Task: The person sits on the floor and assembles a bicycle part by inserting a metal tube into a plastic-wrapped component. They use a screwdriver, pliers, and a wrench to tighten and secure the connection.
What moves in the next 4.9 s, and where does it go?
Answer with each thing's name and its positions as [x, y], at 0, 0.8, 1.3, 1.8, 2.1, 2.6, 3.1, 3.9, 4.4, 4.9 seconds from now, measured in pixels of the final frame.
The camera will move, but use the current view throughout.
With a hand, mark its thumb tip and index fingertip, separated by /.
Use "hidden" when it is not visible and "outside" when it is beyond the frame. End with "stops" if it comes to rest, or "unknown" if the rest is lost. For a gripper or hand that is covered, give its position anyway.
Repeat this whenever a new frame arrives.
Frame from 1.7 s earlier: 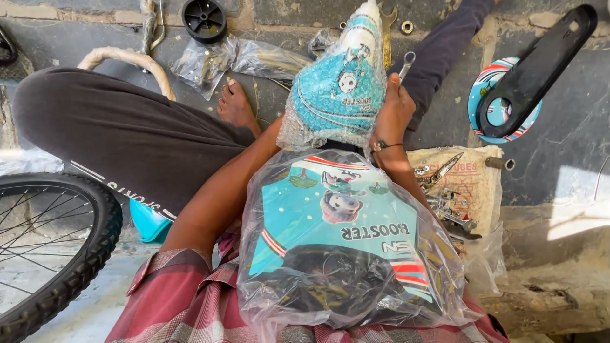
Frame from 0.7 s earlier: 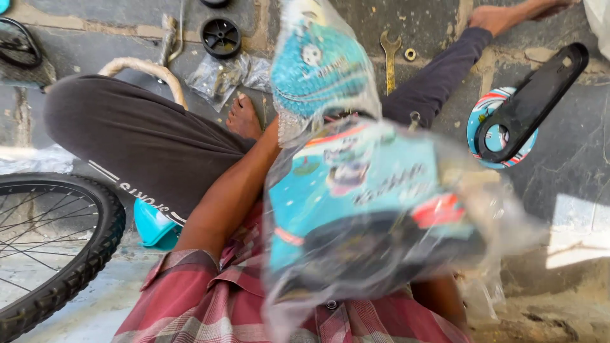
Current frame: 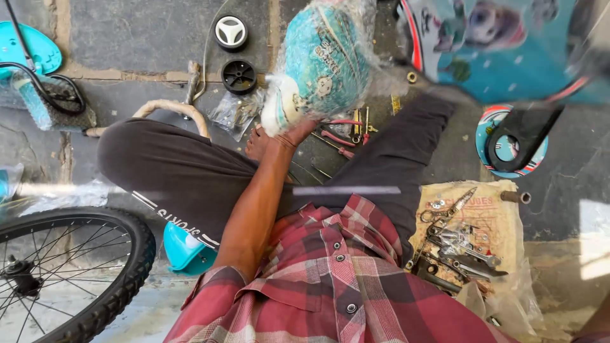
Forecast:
plastic-wrapped bicycle seat with backrest and metal post: [334, 62] [288, 98] [307, 101] [305, 109] [306, 112] [309, 116] [311, 122] [318, 123] [314, 117] [309, 119]
silver offset ring wrench: hidden hidden [418, 90] [386, 47] [349, 31] [382, 72] [383, 46] [348, 41] [382, 83] [386, 33]
left hand: [273, 83]/[302, 72] [179, 42]/[187, 30] [327, 42]/[304, 41] [335, 45]/[319, 48] [337, 52]/[323, 45] [332, 61]/[318, 60] [334, 66]/[320, 56] [337, 55]/[330, 47] [340, 55]/[325, 47] [330, 58]/[314, 53]
right hand: [485, 25]/[476, 14] [383, 72]/[377, 85] [409, 102]/[407, 75] [400, 60]/[372, 53] [368, 50]/[371, 44] [364, 81]/[381, 70] [369, 64]/[376, 46] [341, 70]/[332, 58] [369, 87]/[387, 81] [365, 63]/[387, 30]

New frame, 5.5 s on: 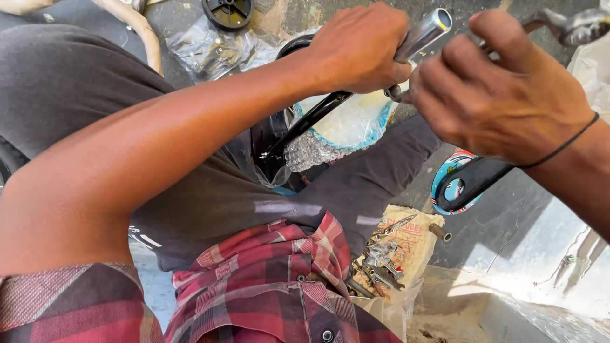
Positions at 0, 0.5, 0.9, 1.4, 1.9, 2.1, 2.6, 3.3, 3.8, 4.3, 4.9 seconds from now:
plastic-wrapped bicycle seat with backrest and metal post: [343, 116] [348, 122] [350, 126] [346, 119] [353, 120] [353, 120] [355, 124] [347, 130] [351, 123] stops
silver offset ring wrench: [486, 52] [482, 85] [482, 126] [508, 67] [509, 103] [521, 53] [438, 114] [410, 116] [494, 54] [503, 68] [482, 78]
left hand: [401, 71]/[384, 52] [409, 78]/[390, 62] [413, 77]/[391, 63] [407, 68]/[385, 55] [408, 72]/[386, 60] [411, 72]/[389, 56] [414, 73]/[391, 61] [406, 73]/[383, 58] [413, 76]/[395, 57] [407, 69]/[384, 56] [407, 77]/[387, 58]
right hand: [441, 77]/[450, 71] [452, 100]/[485, 74] [443, 129]/[470, 122] [449, 91]/[492, 65] [450, 118]/[479, 91] [465, 80]/[468, 70] [427, 118]/[434, 116] [412, 110]/[417, 105] [451, 97]/[464, 79] [460, 86]/[486, 67] [462, 90]/[487, 85]

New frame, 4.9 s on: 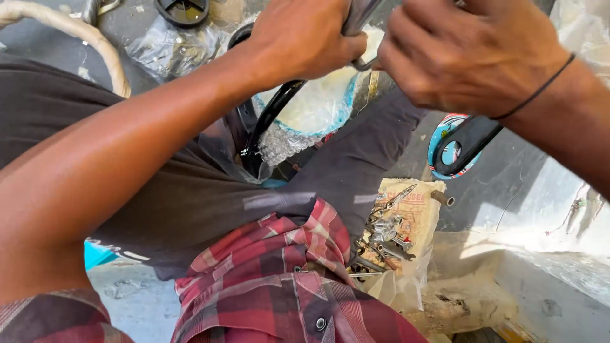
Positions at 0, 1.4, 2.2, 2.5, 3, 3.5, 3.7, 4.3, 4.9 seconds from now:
plastic-wrapped bicycle seat with backrest and metal post: [310, 105] [305, 116] [303, 106] [310, 114] [311, 111] [307, 114] [309, 110] [301, 118] [291, 117]
silver offset ring wrench: [429, 29] [444, 42] outside [448, 45] [451, 47] [425, 45] [389, 78] [440, 26] [383, 83]
left hand: [358, 43]/[335, 26] [355, 51]/[325, 42] [345, 44]/[317, 42] [349, 52]/[313, 53] [350, 48]/[318, 51] [346, 47]/[311, 46] [345, 45]/[316, 41] [339, 52]/[317, 50] [328, 43]/[293, 34]
right hand: [413, 46]/[435, 35] [419, 54]/[452, 30] [402, 30]/[414, 16] [405, 46]/[438, 18] [410, 70]/[439, 43] [386, 42]/[415, 25] [370, 67]/[383, 63] [401, 45]/[400, 25] [361, 95]/[377, 79]

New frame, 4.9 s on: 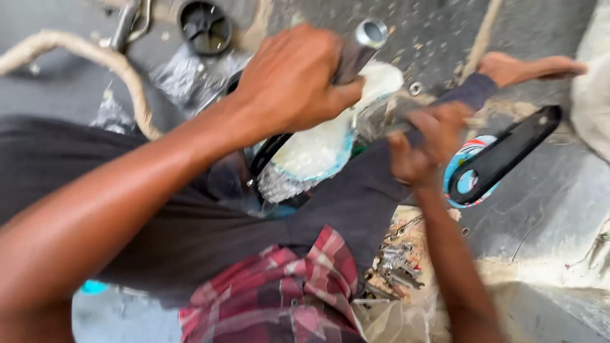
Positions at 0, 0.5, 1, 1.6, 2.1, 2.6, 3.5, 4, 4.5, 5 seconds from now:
plastic-wrapped bicycle seat with backrest and metal post: [313, 148] [321, 150] [325, 158] [324, 152] [322, 153] [316, 132] [321, 134] [321, 150] [318, 156] [342, 145]
silver offset ring wrench: [415, 122] [480, 70] [401, 123] [482, 86] [398, 117] [443, 57] [461, 125] [479, 76] [419, 104] [463, 115]
left hand: [361, 81]/[326, 66] [371, 89]/[342, 82] [372, 96]/[350, 86] [380, 90]/[349, 81] [373, 84]/[340, 73] [370, 67]/[340, 53] [370, 78]/[334, 69] [381, 93]/[348, 84] [367, 89]/[324, 83] [402, 87]/[360, 76]
right hand: [389, 131]/[409, 116] [429, 90]/[450, 77] [384, 111]/[397, 114] [426, 110]/[463, 101] [371, 99]/[385, 90] [416, 89]/[451, 74] [418, 137]/[461, 114] [434, 103]/[453, 83] [414, 105]/[433, 85] [457, 120]/[490, 109]

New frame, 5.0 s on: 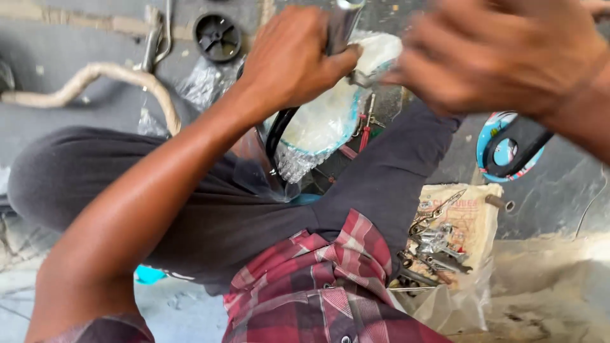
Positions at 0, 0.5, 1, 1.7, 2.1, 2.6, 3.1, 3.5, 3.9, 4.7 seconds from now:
plastic-wrapped bicycle seat with backrest and metal post: [319, 121] [314, 126] [322, 126] [323, 122] [318, 121] [319, 113] [327, 127] [329, 126] [335, 124] [331, 120]
silver offset ring wrench: [419, 57] [409, 42] [393, 91] [387, 62] [387, 77] [387, 73] [400, 65] [410, 58] [406, 72] hidden
left hand: [359, 50]/[318, 52] [348, 50]/[311, 64] [364, 54]/[336, 55] [356, 60]/[333, 64] [348, 57]/[315, 70] [356, 51]/[316, 53] [369, 62]/[347, 62] [370, 57]/[334, 61] [370, 58]/[334, 62] [359, 59]/[340, 54]
right hand: [416, 64]/[442, 43] [399, 30]/[422, 8] [384, 99]/[394, 90] [399, 43]/[426, 34] [383, 74]/[400, 59] [412, 69]/[435, 53] [428, 65]/[421, 45] [417, 64]/[446, 34] [396, 80]/[408, 60] [422, 61]/[434, 33]

